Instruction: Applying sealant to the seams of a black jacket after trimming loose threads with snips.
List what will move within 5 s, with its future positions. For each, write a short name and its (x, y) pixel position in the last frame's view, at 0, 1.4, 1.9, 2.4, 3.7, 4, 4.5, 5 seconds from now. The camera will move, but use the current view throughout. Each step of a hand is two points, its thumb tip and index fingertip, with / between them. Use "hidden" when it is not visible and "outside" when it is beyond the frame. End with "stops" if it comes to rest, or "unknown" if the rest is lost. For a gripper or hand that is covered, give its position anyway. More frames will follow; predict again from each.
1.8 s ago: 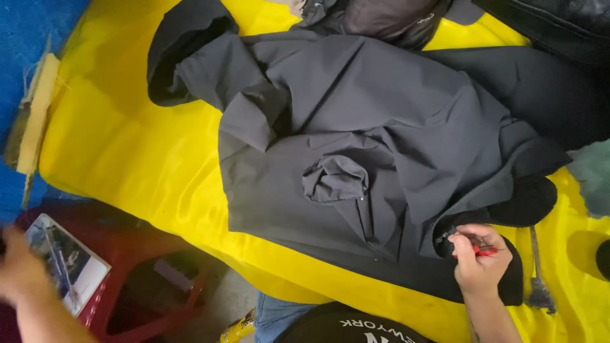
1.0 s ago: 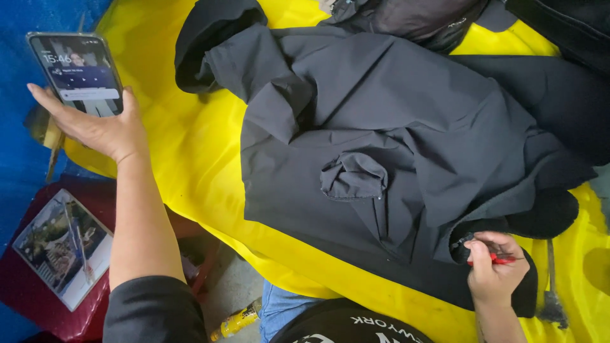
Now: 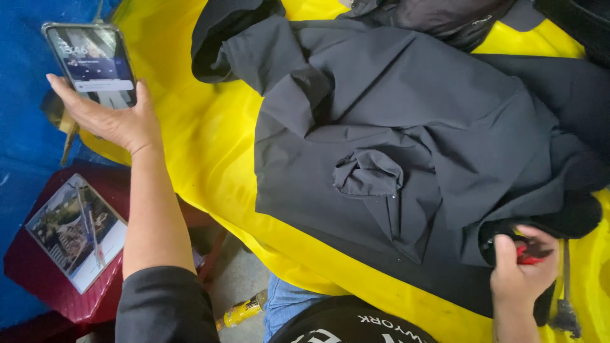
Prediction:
red thread snips: (531, 253) (580, 249) (562, 204) (547, 212) (540, 215) (525, 229) (503, 210) (554, 226)
black jacket: (400, 150) (399, 153) (397, 153) (410, 158) (423, 151) (399, 140) (408, 142) (432, 137)
right hand: (506, 235)/(522, 230) (551, 217)/(555, 215) (527, 197)/(554, 185) (525, 203)/(539, 190) (517, 205)/(539, 193) (497, 209)/(513, 203) (475, 194)/(489, 182) (532, 204)/(546, 197)

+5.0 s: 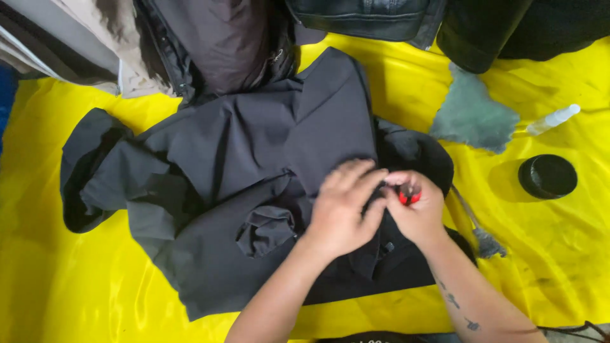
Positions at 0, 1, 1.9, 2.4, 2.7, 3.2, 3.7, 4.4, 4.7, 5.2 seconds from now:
red thread snips: (409, 195) (392, 195) (401, 200) (398, 197) (396, 199) (395, 199) (385, 200) (367, 202) (371, 196) (370, 196)
left hand: (378, 197)/(381, 174) (365, 186)/(368, 190) (368, 191)/(369, 191) (366, 193)/(367, 192) (362, 195)/(364, 194) (367, 197)/(364, 196) (369, 204)/(361, 205) (359, 185)/(359, 181) (358, 188)/(358, 184) (355, 188)/(356, 187)
right hand: (386, 186)/(389, 177) (363, 199)/(370, 178) (370, 199)/(375, 186) (370, 195)/(371, 186) (367, 196)/(370, 185) (368, 196)/(370, 184) (364, 203)/(368, 196) (356, 205)/(354, 202) (361, 199)/(361, 202) (363, 198)/(363, 200)

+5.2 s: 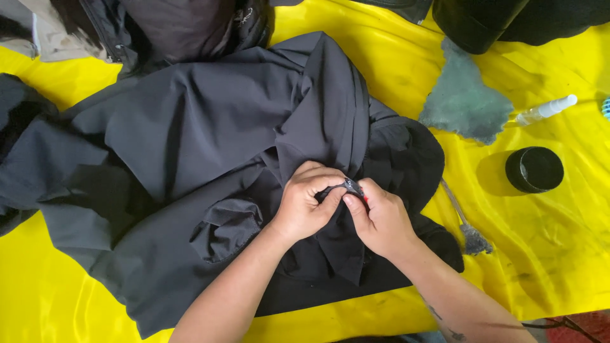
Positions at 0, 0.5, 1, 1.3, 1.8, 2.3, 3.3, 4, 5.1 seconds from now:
right hand: (350, 195)/(350, 197) (351, 194)/(350, 196) (356, 192)/(352, 198) (355, 193)/(351, 198) (353, 197)/(351, 201) (353, 194)/(350, 200) (362, 192)/(358, 200) (358, 194)/(353, 199) (354, 198)/(350, 211)

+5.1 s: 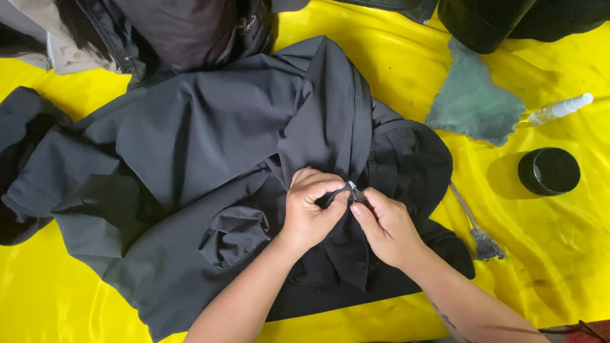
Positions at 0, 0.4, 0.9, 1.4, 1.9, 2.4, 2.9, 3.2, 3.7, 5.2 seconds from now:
red thread snips: (359, 196) (360, 196) (360, 195) (360, 197) (360, 197) (362, 196) (377, 191) (379, 188) (382, 197) (390, 203)
black jacket: (242, 185) (241, 186) (240, 187) (241, 186) (240, 185) (239, 187) (242, 188) (242, 188) (240, 198) (240, 185)
left hand: (347, 191)/(347, 188) (347, 194)/(349, 190) (347, 195)/(348, 191) (345, 196)/(350, 193) (344, 197)/(349, 195) (345, 193)/(348, 191) (353, 193)/(345, 194) (339, 182)/(346, 192) (224, 190)/(232, 181) (311, 204)/(311, 202)
right hand: (357, 203)/(354, 216) (357, 201)/(359, 220) (360, 198)/(357, 220) (359, 201)/(357, 218) (358, 201)/(356, 215) (360, 201)/(355, 218) (369, 195)/(363, 211) (373, 193)/(363, 204) (376, 191)/(369, 197) (372, 208)/(364, 189)

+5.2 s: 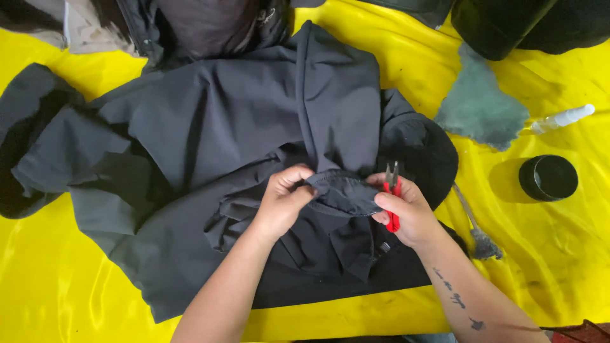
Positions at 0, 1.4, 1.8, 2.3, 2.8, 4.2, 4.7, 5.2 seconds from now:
red thread snips: (392, 195) (410, 187) (412, 187) (411, 188) (411, 187) (411, 183) (408, 186) (396, 187)
left hand: (316, 191)/(317, 189) (306, 182)/(314, 174) (308, 190)/(310, 182) (306, 200)/(311, 196) (336, 202)/(326, 204) (326, 192)/(330, 176) (319, 179)/(322, 167) (311, 173)/(315, 169)
right hand: (374, 199)/(368, 181) (402, 178)/(388, 181) (400, 175)/(388, 175) (399, 175)/(387, 173) (399, 174)/(387, 174) (409, 165)/(396, 168) (393, 175)/(386, 175) (358, 196)/(367, 177)

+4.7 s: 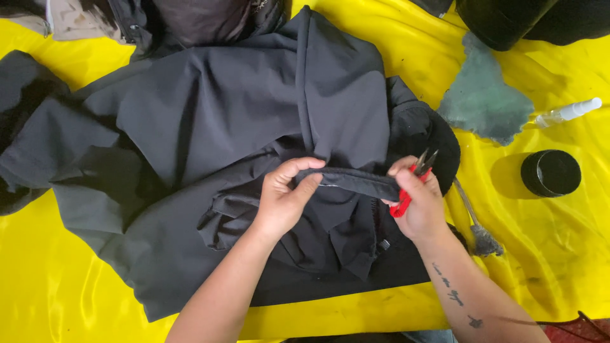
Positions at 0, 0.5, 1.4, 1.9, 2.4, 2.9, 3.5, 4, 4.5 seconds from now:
red thread snips: (413, 184) (400, 185) (406, 188) (394, 200) (407, 201) (401, 204) (381, 202) (383, 203) (417, 189)
left hand: (319, 176)/(323, 164) (311, 170)/(315, 166) (315, 177)/(320, 175) (349, 202)/(359, 183) (335, 192)/(339, 183) (352, 201)/(344, 193) (340, 189)/(335, 190) (350, 203)/(344, 199) (330, 182)/(306, 160)
right hand: (397, 173)/(390, 172) (361, 195)/(370, 175) (371, 190)/(373, 183) (356, 206)/(361, 193) (394, 216)/(375, 186) (387, 213)/(364, 177) (348, 215)/(357, 193) (348, 214)/(361, 209) (408, 175)/(407, 176)

